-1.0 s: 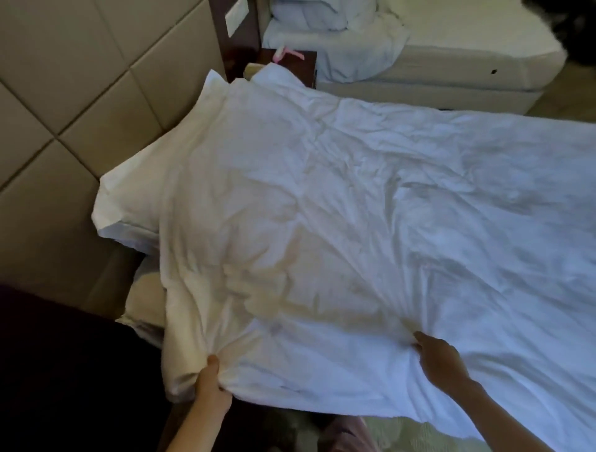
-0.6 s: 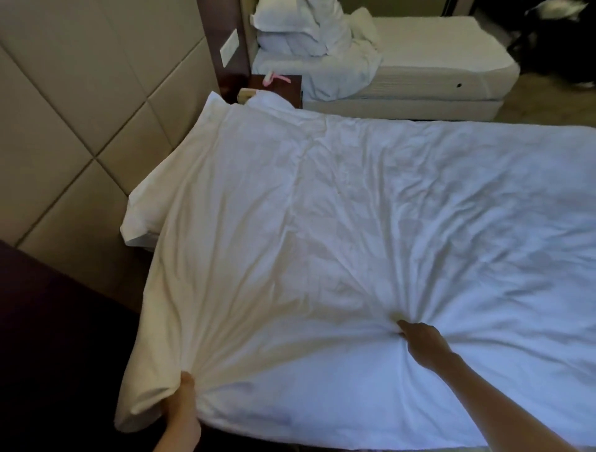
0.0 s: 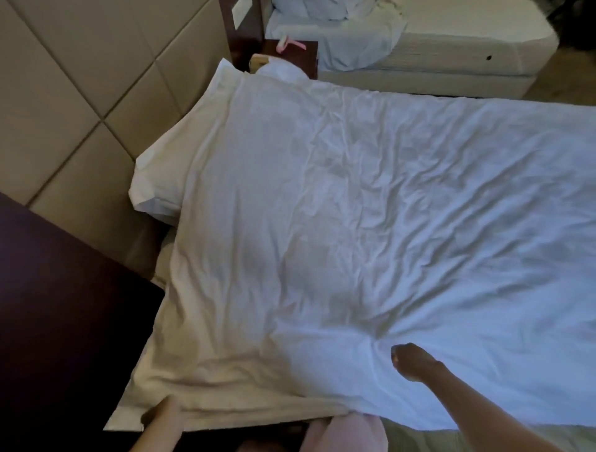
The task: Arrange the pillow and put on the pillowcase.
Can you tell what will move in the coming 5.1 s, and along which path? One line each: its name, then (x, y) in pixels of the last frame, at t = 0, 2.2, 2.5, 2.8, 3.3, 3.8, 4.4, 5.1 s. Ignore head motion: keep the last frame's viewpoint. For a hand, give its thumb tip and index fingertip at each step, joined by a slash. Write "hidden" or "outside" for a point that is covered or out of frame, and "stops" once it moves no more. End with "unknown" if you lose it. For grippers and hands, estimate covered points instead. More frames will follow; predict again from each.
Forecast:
white duvet: hidden (316, 157) (329, 161) (343, 163) (446, 158) (499, 186) (457, 224) (444, 215)
right hand: (405, 354)/(398, 361) (269, 215)/(265, 220) (260, 213)/(259, 220) (285, 220)/(285, 228) (394, 253)/(390, 258) (489, 268)/(490, 269) (464, 299)/(460, 296) (439, 267)/(443, 260)

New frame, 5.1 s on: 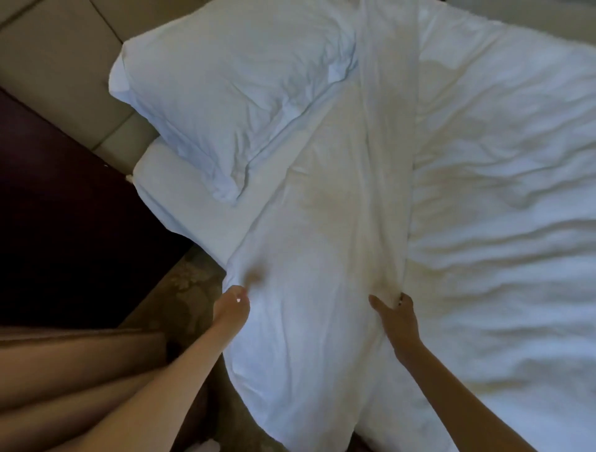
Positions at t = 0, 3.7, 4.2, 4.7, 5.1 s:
white duvet: (428, 233) (379, 258) (386, 188) (401, 147) (402, 145)
left hand: (243, 292)/(246, 290) (227, 224)/(230, 230) (310, 142)/(309, 160) (292, 135)/(289, 147) (326, 90)/(321, 113)
right hand: (371, 296)/(396, 292) (350, 298)/(382, 295) (393, 178)/(418, 193) (406, 167)/(396, 169) (405, 128)/(431, 116)

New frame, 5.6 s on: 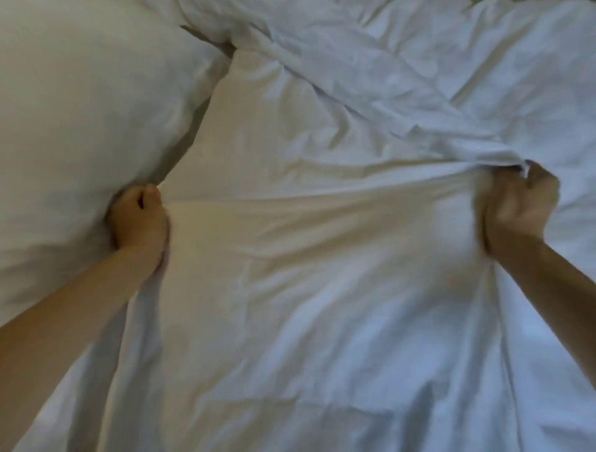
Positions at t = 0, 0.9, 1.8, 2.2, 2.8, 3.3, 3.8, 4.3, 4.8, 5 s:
white duvet: (391, 224) (400, 332) (415, 444) outside outside outside outside outside outside outside
left hand: (148, 192)/(158, 209) outside outside outside outside outside outside outside outside outside
right hand: (500, 167)/(482, 184) outside outside outside outside outside outside outside outside outside

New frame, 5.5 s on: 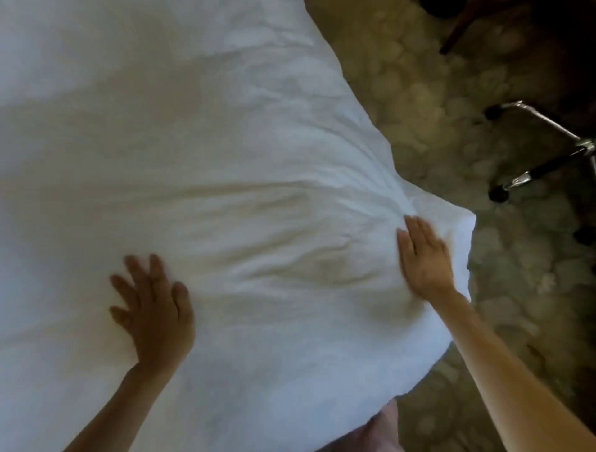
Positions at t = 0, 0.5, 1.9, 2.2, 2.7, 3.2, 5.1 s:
white duvet: (186, 205) (279, 189) (102, 235) stops
left hand: (178, 287)/(156, 263) (453, 253)/(451, 233) (487, 68)/(477, 81) (513, 99)/(491, 114) outside outside outside
right hand: (403, 230)/(410, 217) (487, 325)/(493, 308) (510, 101)/(494, 101) (549, 59)/(530, 77) outside outside outside

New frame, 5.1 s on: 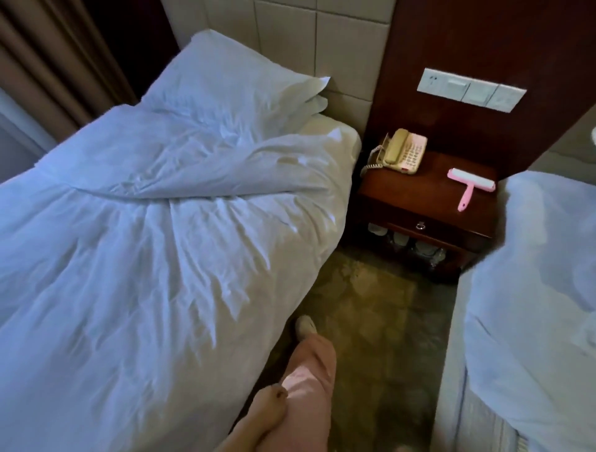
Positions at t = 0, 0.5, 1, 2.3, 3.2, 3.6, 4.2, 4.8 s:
white duvet: (140, 270) (140, 270) (175, 175) (170, 215) (179, 249) (206, 230) (205, 239) (181, 244)

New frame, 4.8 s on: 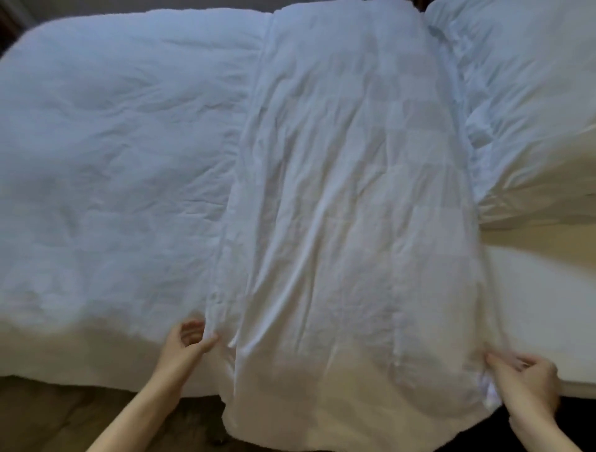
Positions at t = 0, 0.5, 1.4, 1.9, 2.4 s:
white duvet: (223, 200) (183, 184) (76, 139) (10, 152) outside
left hand: (223, 330)/(207, 323) (162, 302)/(166, 312) outside outside outside
right hand: (476, 346)/(501, 360) (289, 228)/(324, 223) (51, 201)/(76, 196) outside outside

